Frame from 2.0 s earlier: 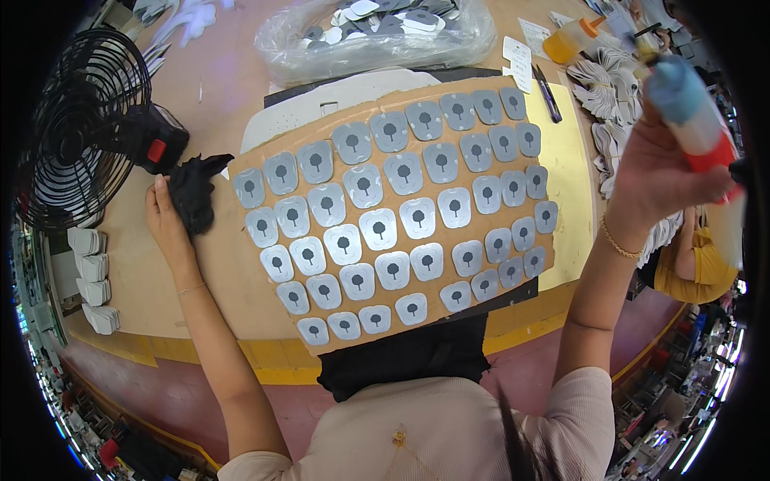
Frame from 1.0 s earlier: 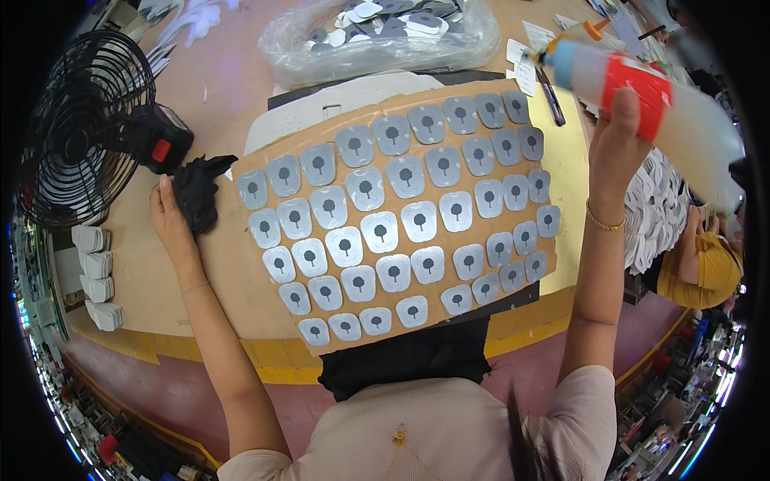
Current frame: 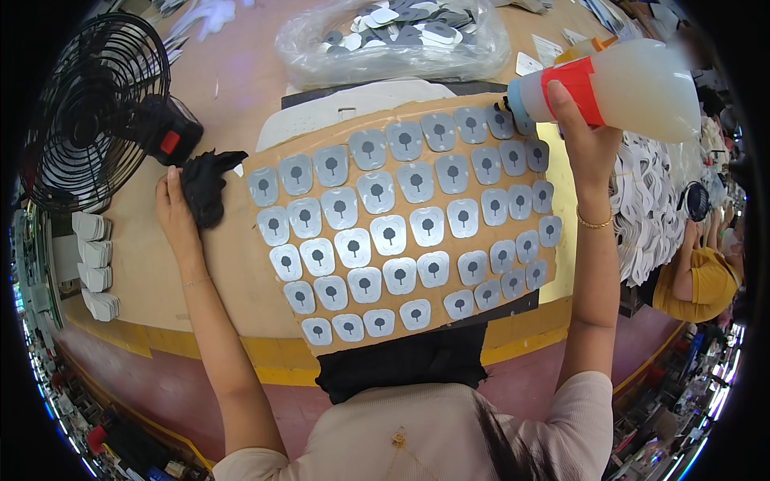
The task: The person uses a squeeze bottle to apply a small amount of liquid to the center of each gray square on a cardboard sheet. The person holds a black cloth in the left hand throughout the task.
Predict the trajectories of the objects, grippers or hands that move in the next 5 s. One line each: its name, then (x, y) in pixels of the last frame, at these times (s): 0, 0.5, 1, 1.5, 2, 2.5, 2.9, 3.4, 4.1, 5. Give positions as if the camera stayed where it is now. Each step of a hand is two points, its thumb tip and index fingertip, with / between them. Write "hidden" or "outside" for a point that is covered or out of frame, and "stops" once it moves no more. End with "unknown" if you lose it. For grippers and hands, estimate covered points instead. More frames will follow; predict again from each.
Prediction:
large squeeze bottle with blue cap and red tape: (599, 91) (660, 143) (601, 104) (703, 171) (633, 168) (641, 171) (678, 220) (621, 162) (711, 274) (669, 191)
right hand: (549, 88)/(570, 71) (625, 117)/(640, 92) (556, 101)/(572, 87) (707, 172)/(678, 98) (577, 159)/(604, 135) (595, 156)/(628, 134) (655, 200)/(668, 154) (577, 154)/(598, 139) (705, 306)/(717, 198) (670, 202)/(667, 154)

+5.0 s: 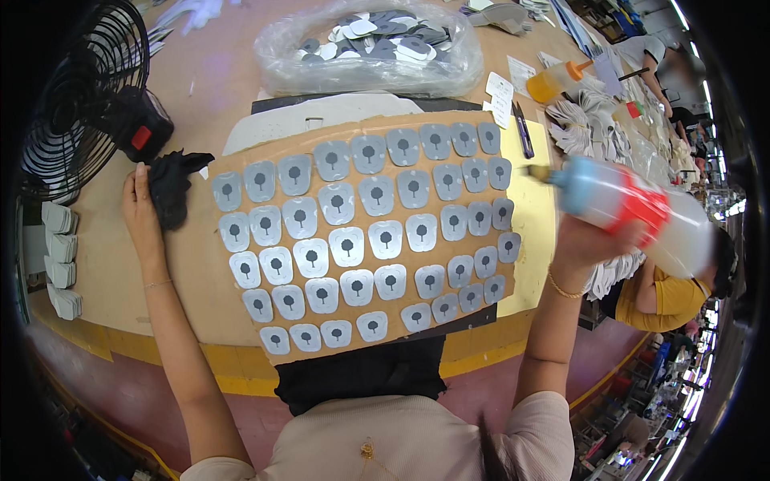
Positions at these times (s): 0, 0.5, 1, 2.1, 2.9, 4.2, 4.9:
large squeeze bottle with blue cap and red tape: (633, 209) (597, 213) (621, 221) (615, 213) (605, 192) (594, 177) (619, 188)
right hand: (634, 220)/(633, 174) (553, 207)/(568, 178) (587, 218)/(600, 180) (596, 209)/(609, 183) (566, 177)/(584, 168) (548, 163)/(571, 150) (591, 175)/(608, 160)

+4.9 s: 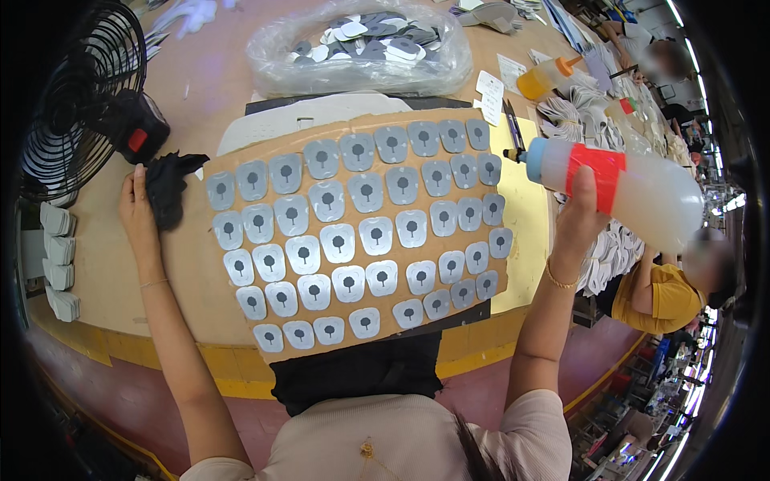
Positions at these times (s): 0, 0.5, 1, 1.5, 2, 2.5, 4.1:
large squeeze bottle with blue cap and red tape: (609, 182) (582, 164) (615, 192) (576, 164) (625, 205) (581, 152) (622, 164)
right hand: (580, 168)/(598, 154) (545, 152)/(567, 141) (589, 183)/(604, 161) (543, 157)/(565, 144) (600, 181)/(624, 160) (544, 136)/(566, 127) (592, 135)/(604, 125)

